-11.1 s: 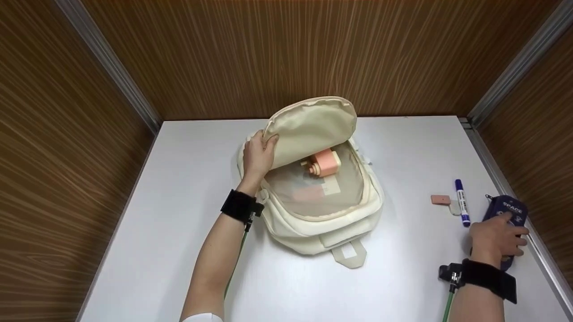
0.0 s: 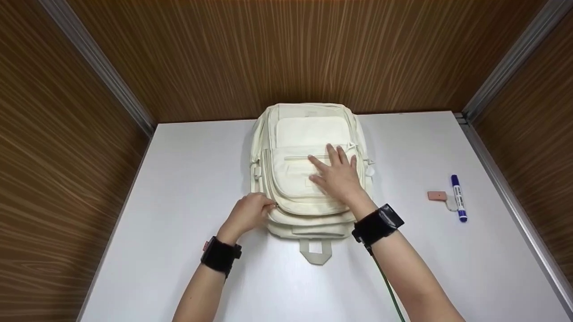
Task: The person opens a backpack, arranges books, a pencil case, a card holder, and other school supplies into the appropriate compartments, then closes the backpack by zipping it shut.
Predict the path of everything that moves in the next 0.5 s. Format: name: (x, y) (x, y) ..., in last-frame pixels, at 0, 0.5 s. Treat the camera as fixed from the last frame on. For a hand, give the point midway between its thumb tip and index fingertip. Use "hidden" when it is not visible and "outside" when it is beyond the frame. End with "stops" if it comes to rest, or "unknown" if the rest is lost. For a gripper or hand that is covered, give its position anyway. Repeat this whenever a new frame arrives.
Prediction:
left hand: (280, 204) (299, 216)

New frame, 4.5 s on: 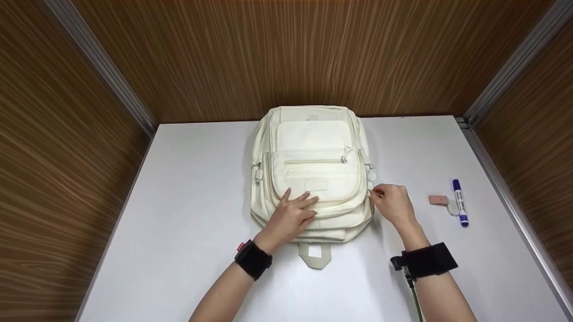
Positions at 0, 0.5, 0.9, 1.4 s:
right hand: (376, 189) (378, 180) (377, 168) (373, 155)

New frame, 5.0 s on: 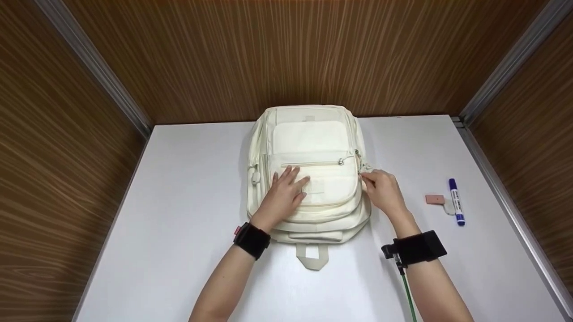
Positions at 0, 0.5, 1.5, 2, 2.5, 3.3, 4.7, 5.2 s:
left hand: (312, 183) (313, 182) (314, 184) (335, 206) (334, 204) (329, 206) (277, 202) (270, 192)
right hand: (366, 174) (366, 190) (339, 209) (339, 214) (344, 197) stops

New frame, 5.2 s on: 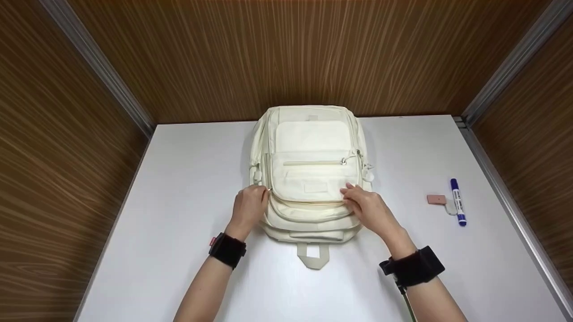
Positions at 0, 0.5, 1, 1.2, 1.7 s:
left hand: (272, 191) (269, 174) (269, 159) (270, 158) (284, 156)

